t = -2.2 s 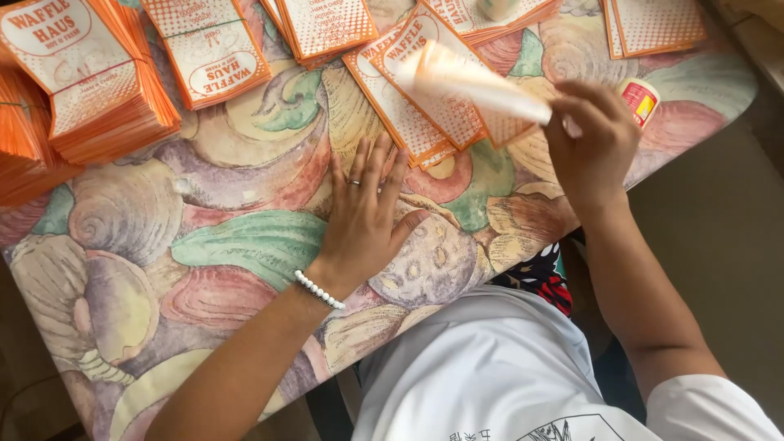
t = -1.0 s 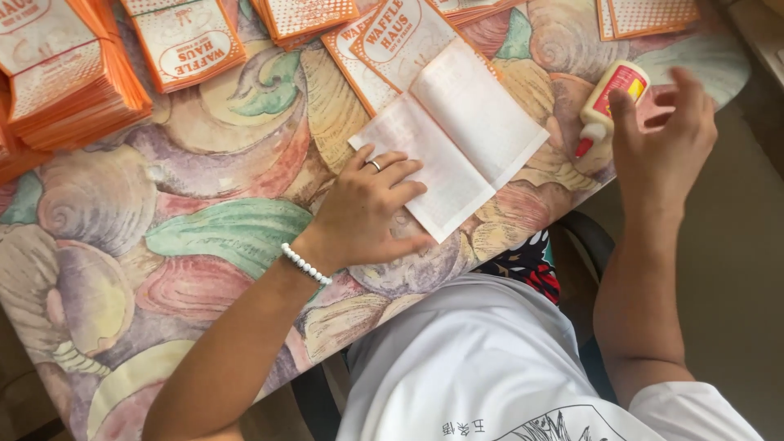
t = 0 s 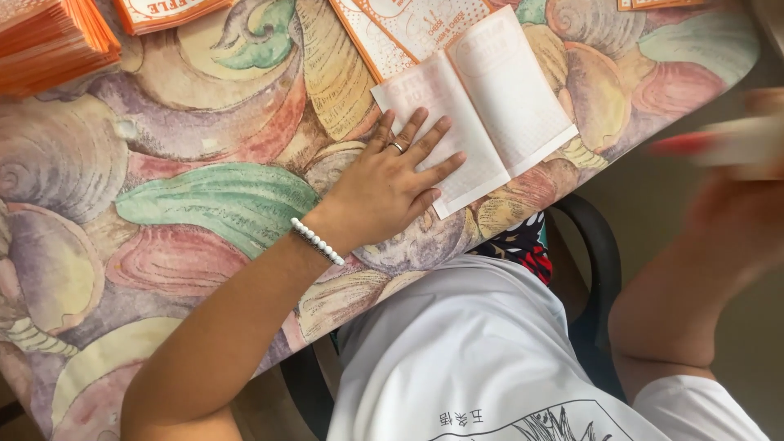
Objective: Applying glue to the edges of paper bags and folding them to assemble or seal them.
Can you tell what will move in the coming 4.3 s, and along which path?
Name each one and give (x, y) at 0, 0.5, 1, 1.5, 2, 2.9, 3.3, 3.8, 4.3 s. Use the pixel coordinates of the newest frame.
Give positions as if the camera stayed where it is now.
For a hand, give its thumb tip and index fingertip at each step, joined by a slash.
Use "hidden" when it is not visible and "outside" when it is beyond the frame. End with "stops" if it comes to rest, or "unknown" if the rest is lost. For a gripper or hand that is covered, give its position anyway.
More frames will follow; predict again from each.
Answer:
orange and white Waffle Haus paper bag: (475, 113) (474, 104) (473, 103) (474, 105) (476, 108) (480, 109) (481, 107) (484, 105) (498, 107)
white glue bottle with red nozzle: (608, 127) (530, 189) (533, 177) (510, 193) (502, 194) (634, 149) (556, 180) (586, 143) (713, 115)
left hand: (442, 189)/(466, 154) (449, 198)/(464, 147) (449, 200)/(464, 147) (448, 199)/(464, 146) (449, 199)/(462, 145) (453, 203)/(496, 109) (446, 207)/(507, 112) (441, 208)/(505, 105) (503, 189)/(498, 134)

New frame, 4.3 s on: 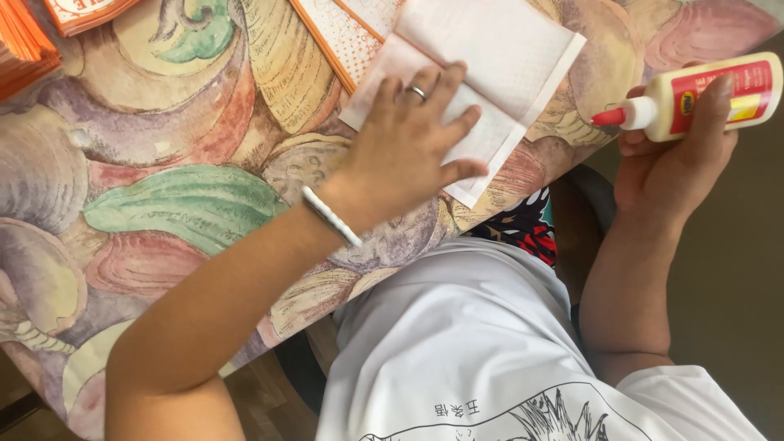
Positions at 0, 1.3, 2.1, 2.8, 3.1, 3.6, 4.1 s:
orange and white Waffle Haus paper bag: (468, 83) (455, 82) (437, 88) stops
white glue bottle with red nozzle: (703, 99) (549, 183) (499, 186) (548, 153) (510, 173) (505, 173) (600, 129)
left hand: (477, 178)/(472, 114) (448, 192)/(470, 143) (440, 193)/(464, 142) stops
right hand: (721, 83)/(682, 85) (505, 178)/(536, 156) (500, 171)/(537, 151) (552, 135)/(584, 123) (517, 155)/(557, 138) (508, 164)/(541, 143) (592, 112)/(631, 98)

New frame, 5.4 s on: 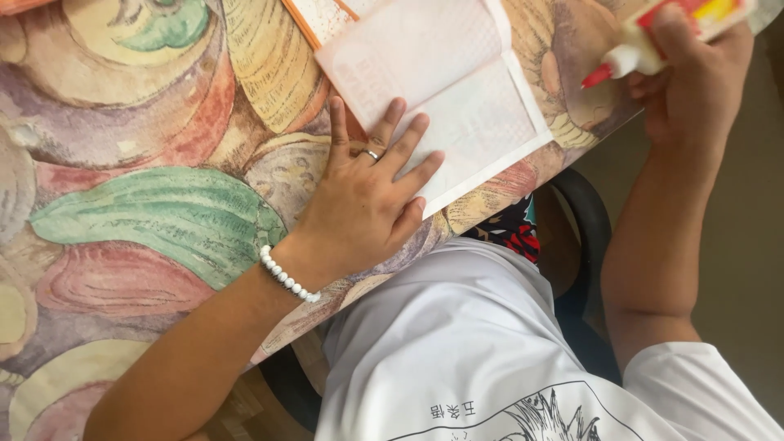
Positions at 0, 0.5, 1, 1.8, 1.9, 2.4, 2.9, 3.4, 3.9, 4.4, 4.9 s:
orange and white Waffle Haus paper bag: (435, 96) (435, 99) (461, 121) (470, 237) (479, 196) (455, 177) (445, 181) (431, 232) (433, 130) (458, 163) (459, 145)
white glue bottle with red nozzle: (676, 27) (648, 1) stops
left hand: (427, 198)/(442, 157) (408, 188)/(431, 178) (283, 135)/(319, 154) (428, 194)/(447, 191) (418, 176)/(432, 169) (395, 183)/(374, 108) (397, 168)/(405, 151) (412, 199)/(415, 183) (325, 113)/(327, 89) (375, 124)/(355, 159) (367, 121)/(367, 139)
right hand: (657, 12)/(669, 7) (483, 71)/outside (543, 94)/(553, 58) (553, 183)/(510, 101) (621, 162)/outside (486, 133)/(547, 33) (497, 137)/(570, 56) (424, 198)/(448, 178) (471, 178)/(510, 85) (511, 150)/(556, 57) (532, 99)/(593, 36)

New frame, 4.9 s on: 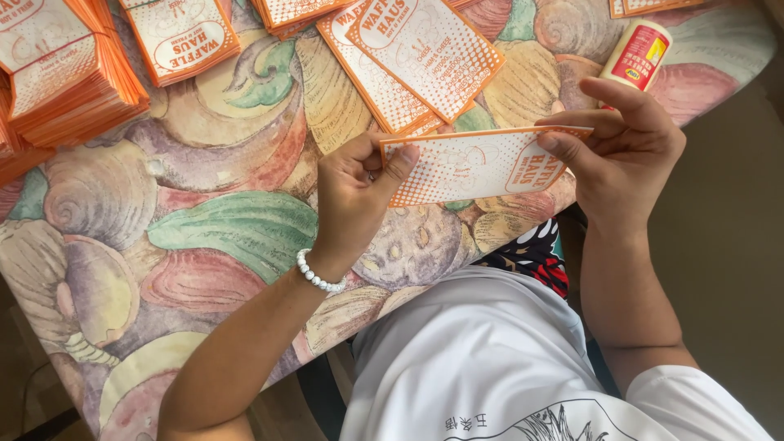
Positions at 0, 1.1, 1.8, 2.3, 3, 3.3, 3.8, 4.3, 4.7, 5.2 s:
orange and white Waffle Haus paper bag: (480, 165) (475, 198) (478, 199) (518, 206) (605, 62) outside stops
white glue bottle with red nozzle: (635, 59) (635, 59) (635, 59) (635, 59) (635, 59) (635, 59) (635, 59) (635, 59) (631, 59) (674, 49)
orange and white Waffle Haus paper bag: (426, 51) (426, 51) (426, 51) (426, 51) (426, 51) (422, 47) (541, 9) (465, 107) (493, 119) (506, 122)
left hand: (410, 147)/(409, 162) (433, 247)/(439, 191) (426, 249)/(436, 197) (454, 273)/(475, 219) (416, 200)/(419, 157) (411, 169)/(414, 120) (416, 166)/(423, 111) (442, 211)/(451, 160) (441, 206)/(439, 171) (439, 213)/(450, 187)
right hand: (540, 133)/(583, 85) (463, 151)/(465, 149) (483, 145)/(487, 143) (536, 233)/(572, 186) unknown

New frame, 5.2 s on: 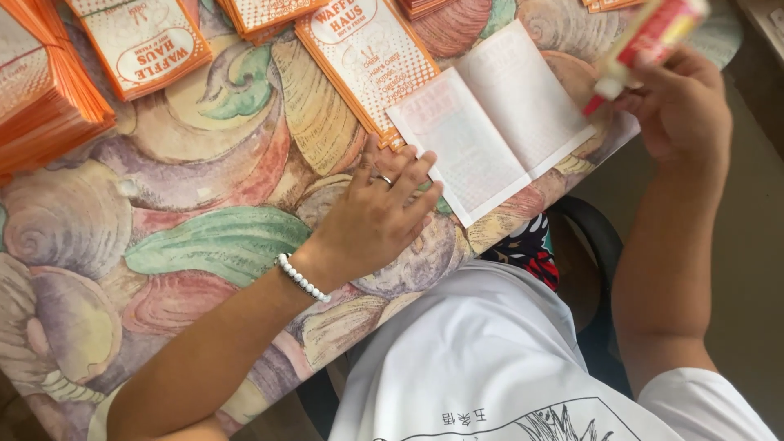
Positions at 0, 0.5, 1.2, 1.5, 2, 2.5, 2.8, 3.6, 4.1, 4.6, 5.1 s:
white glue bottle with red nozzle: (649, 43) (679, 171) (531, 210) (547, 215) (580, 183) (594, 178) (539, 212) (599, 179) (687, 156) (672, 148) (588, 178)
orange and white Waffle Haus paper bag: (490, 123) (483, 128) (481, 126) (482, 126) (479, 124) (480, 126) (477, 126) (486, 126) (475, 118) (476, 105) (462, 105)
left hand: (429, 217)/(438, 190) (435, 244)/(455, 216) (435, 246)/(457, 216) (438, 243)/(455, 216) (436, 245)/(457, 216) (436, 245)/(457, 216) (437, 244)/(457, 215) (435, 246)/(457, 216) (485, 208)/(501, 194) (476, 156)/(461, 132) (455, 187)/(464, 153)
right hand: (633, 58)/(629, 51) (664, 160)/(681, 143) (490, 222)/(509, 200) (508, 209)/(525, 199) (546, 167)/(560, 171) (561, 162)/(577, 170) (510, 198)/(529, 192) (576, 162)/(592, 160) (664, 138)/(668, 141) (657, 142)/(651, 136) (551, 177)/(577, 162)

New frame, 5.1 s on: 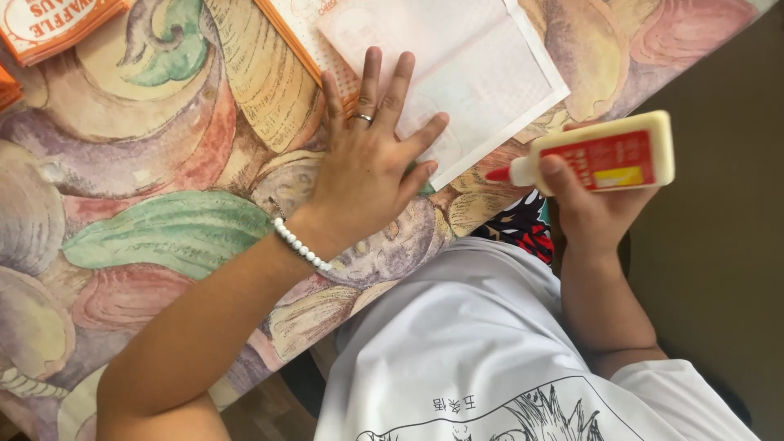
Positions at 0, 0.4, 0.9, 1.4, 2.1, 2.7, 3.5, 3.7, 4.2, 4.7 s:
white glue bottle with red nozzle: (595, 157) (535, 169) (519, 176) (521, 172) (623, 115) (678, 76) (685, 88) (698, 65) (706, 26) (666, 18)
orange and white Waffle Haus paper bag: (447, 64) (445, 64) (442, 66) (441, 66) (442, 63) (440, 65) (442, 67) (442, 65) (437, 69) (450, 106)
left hand: (439, 163)/(451, 122) (446, 175)/(451, 118) (444, 175)/(447, 117) (443, 177)/(447, 118) (443, 176)/(450, 119) (443, 176)/(450, 118) (442, 173)/(450, 118) (443, 174)/(450, 118) (438, 180)/(460, 135) (429, 197)/(446, 187)
right hand: (552, 153)/(584, 133) (492, 163)/(523, 145) (480, 173)/(511, 153) (487, 167)/(521, 146) (580, 100)/(624, 92) (640, 61)/(675, 76) (646, 74)/(700, 84) (654, 54)/(674, 65) (670, 28)/(676, 26) (507, 83)/(566, 1)

